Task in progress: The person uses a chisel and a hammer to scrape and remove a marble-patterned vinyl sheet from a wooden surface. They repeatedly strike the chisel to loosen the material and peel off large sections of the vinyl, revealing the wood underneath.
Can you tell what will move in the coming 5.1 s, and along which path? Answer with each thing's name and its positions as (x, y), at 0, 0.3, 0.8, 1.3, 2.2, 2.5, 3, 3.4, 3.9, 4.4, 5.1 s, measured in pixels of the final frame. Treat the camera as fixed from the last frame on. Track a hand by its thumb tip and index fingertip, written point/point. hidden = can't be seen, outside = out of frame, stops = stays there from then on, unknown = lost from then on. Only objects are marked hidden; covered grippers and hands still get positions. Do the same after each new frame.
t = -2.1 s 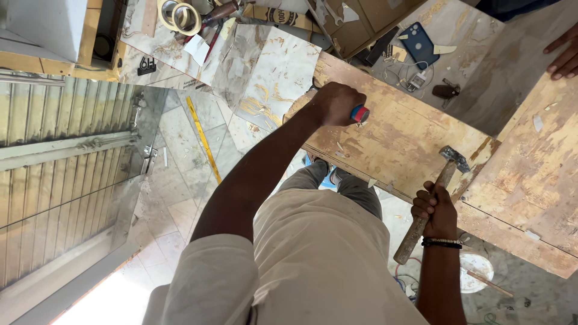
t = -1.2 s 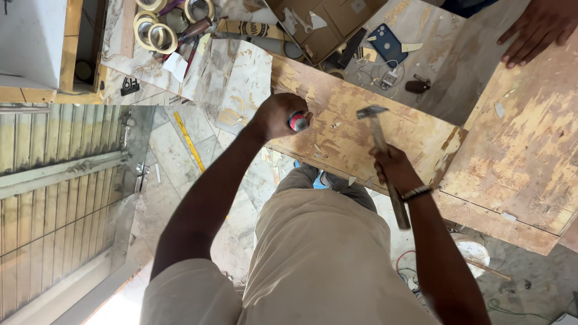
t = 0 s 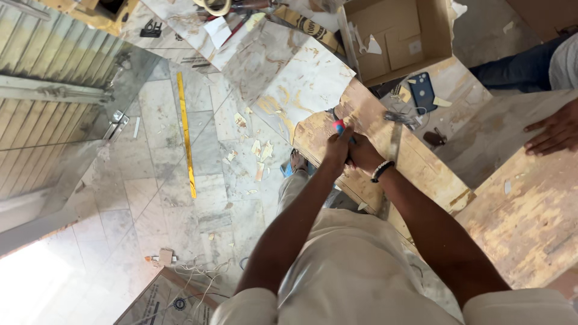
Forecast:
scraper chisel with blue and red handle: (340, 127) (342, 126) (348, 120) (346, 119) (342, 118) (333, 124) (346, 137) (325, 135) (307, 169) (349, 174) (356, 105)
marble-patterned vinyl sheet: (307, 86) (307, 86) (307, 86) (307, 86) (307, 86) (307, 86) (307, 86) (307, 86) (307, 86) (307, 86) (295, 105)
left hand: (350, 131)/(353, 142) (348, 128)/(355, 126) (356, 122)/(357, 127) (349, 121)/(356, 127) (344, 140)/(341, 138) (335, 144)/(339, 144) (338, 159)/(341, 161) (326, 159)/(329, 161) (295, 171)/(301, 173) (316, 169)/(295, 141) (310, 131)/(284, 104)
right hand: (345, 141)/(343, 146) (344, 137)/(349, 127) (356, 131)/(356, 136) (348, 127)/(346, 129) (345, 131)/(349, 138) (335, 139)/(342, 134) (349, 147)/(349, 152) (323, 149)/(332, 148) (314, 183)/(318, 181) (350, 195)/(357, 197) (349, 120)/(354, 115)

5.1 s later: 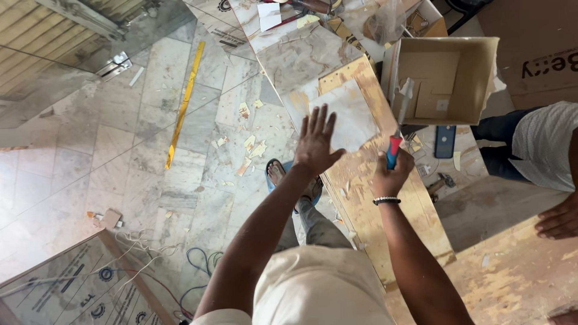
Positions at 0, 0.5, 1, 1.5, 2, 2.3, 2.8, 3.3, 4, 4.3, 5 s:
wooden-handled hammer: (437, 185) (437, 185) (437, 185) (437, 185) (437, 185) (437, 185) (437, 185) (437, 185) (437, 185) (437, 185) (431, 200)
scraper chisel with blue and red handle: (395, 144) (402, 142) (399, 143) (398, 146) (395, 145) (390, 148) (368, 177) (334, 191) (334, 191) (337, 196) (353, 190)
marble-patterned vinyl sheet: (339, 117) (347, 136) (345, 145) (342, 147) (334, 132) (303, 143) (267, 129) hidden hidden hidden hidden
left hand: (343, 150)/(330, 112) (354, 132)/(337, 98) (352, 131)/(337, 102) (351, 136)/(336, 104) (343, 151)/(327, 114) (302, 167)/(272, 139) (245, 153)/(242, 159) (304, 180)/(300, 169) (336, 178)/(336, 180) (342, 184)/(344, 186) (364, 185)/(353, 183)
right hand: (382, 155)/(388, 152) (389, 152)/(396, 149) (385, 153)/(394, 152) (384, 156)/(394, 155) (382, 160)/(392, 153) (378, 162)/(388, 155) (367, 193)/(365, 184) (348, 212)/(343, 192) (362, 207)/(356, 192) (429, 189)/(427, 186) (542, 259)/(528, 254)

